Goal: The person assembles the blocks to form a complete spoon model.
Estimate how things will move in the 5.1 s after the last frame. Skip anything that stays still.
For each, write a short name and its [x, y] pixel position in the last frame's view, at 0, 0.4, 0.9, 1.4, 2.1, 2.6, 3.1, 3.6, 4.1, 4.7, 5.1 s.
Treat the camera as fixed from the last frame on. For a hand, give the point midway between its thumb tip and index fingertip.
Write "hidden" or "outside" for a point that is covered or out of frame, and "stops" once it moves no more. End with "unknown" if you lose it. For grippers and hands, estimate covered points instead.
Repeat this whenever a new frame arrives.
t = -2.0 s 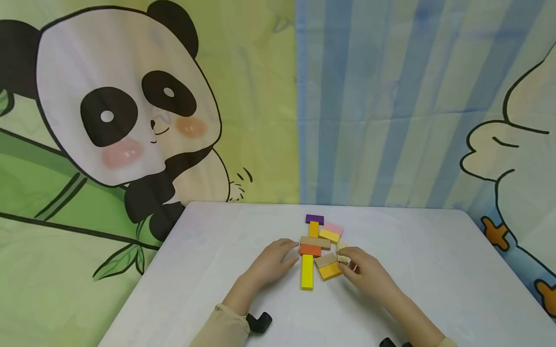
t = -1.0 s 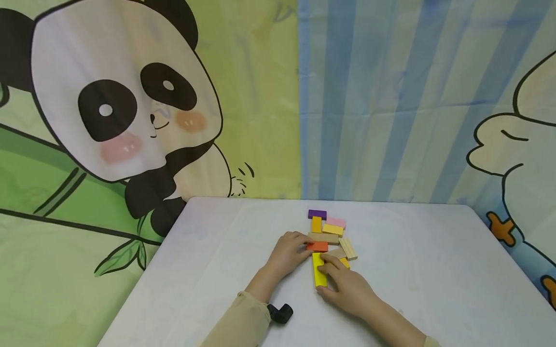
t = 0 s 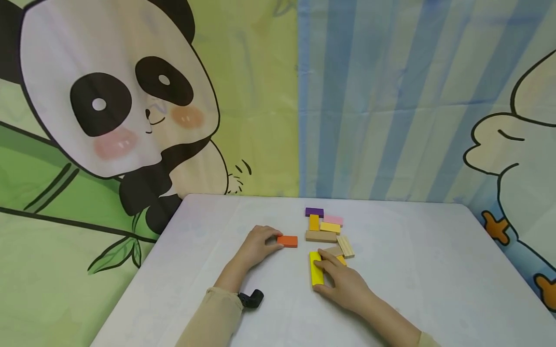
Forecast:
long bright yellow block: [316, 269] [317, 268] [315, 268] [301, 263] [286, 263] stops
orange-yellow block: [342, 260] [342, 260] [342, 260] [342, 260] [342, 260] [342, 260] [342, 260] [330, 264] [328, 267] [330, 266] [320, 261]
right hand: [311, 276] [313, 275] [311, 274] [297, 269] [283, 269] [282, 268] [287, 255] [328, 261] [330, 269] [327, 271] [318, 266]

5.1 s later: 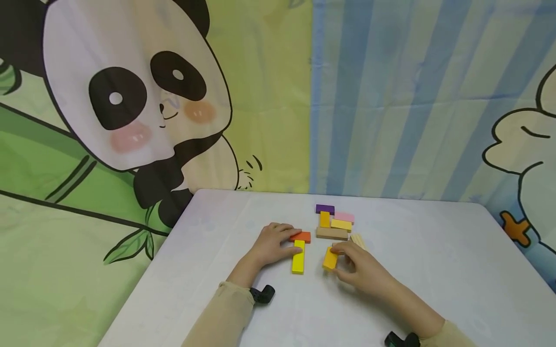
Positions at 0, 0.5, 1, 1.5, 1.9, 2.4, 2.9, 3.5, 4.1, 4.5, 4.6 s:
orange-yellow block: [331, 258] [301, 269] [297, 284] stops
short tan wooden block: [344, 248] [344, 248] [344, 248] [344, 248] [344, 248] [344, 248] [341, 247] [339, 252] [331, 254] [316, 261] [310, 269]
right hand: [330, 263] [299, 270] [295, 287] [293, 288] [292, 289] [315, 261] [332, 259] [336, 255] [328, 255] [311, 263] [305, 270]

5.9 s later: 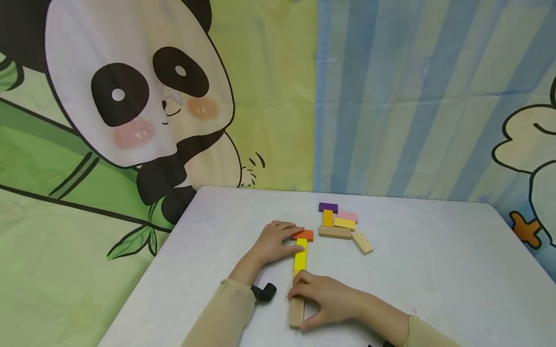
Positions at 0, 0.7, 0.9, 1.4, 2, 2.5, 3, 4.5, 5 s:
long tan wooden block: [335, 232] [335, 232] [335, 232] [334, 232] [335, 233] [334, 233] [325, 230] [306, 225] [306, 225]
left hand: [302, 239] [302, 240] [302, 239] [302, 239] [305, 258] [306, 265] [305, 263] unknown
right hand: [292, 315] [292, 315] [295, 295] [340, 241] [346, 238] [343, 238] [333, 232] [314, 229] [314, 229]

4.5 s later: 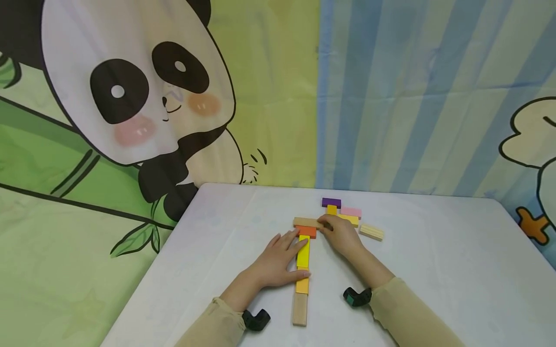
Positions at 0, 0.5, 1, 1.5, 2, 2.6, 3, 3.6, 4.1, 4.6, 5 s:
pale striped wooden block: [372, 232] [372, 232] [372, 232] [369, 235] [368, 236] [359, 231] [318, 211] [296, 209] stops
right hand: [316, 226] [317, 226] [361, 216] [377, 225] [365, 237] [356, 230] [316, 211] [293, 208] [294, 210] [308, 216] [311, 226]

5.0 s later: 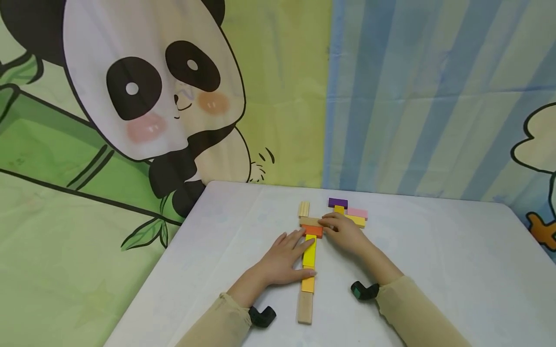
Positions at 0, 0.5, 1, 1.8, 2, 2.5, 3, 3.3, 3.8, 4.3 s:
light yellow block: [357, 221] [357, 221] [356, 221] [354, 222] [354, 223] [354, 226] [355, 229] [355, 230] [338, 214] [314, 201]
right hand: [318, 225] [318, 226] [327, 221] [361, 227] [362, 229] [362, 231] [354, 234] [352, 236] [336, 216] [311, 202]

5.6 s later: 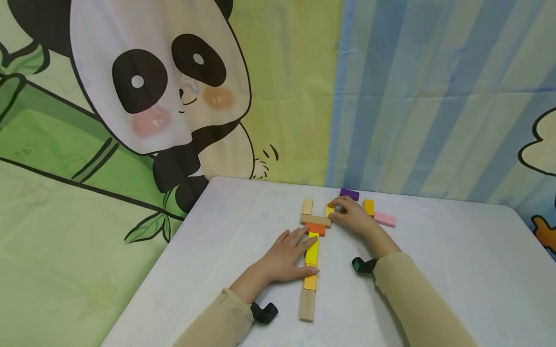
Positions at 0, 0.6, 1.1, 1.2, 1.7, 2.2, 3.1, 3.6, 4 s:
right hand: [327, 212] [328, 209] [328, 220] [327, 223] [327, 226] [326, 226] [326, 226] [327, 226] [345, 213]

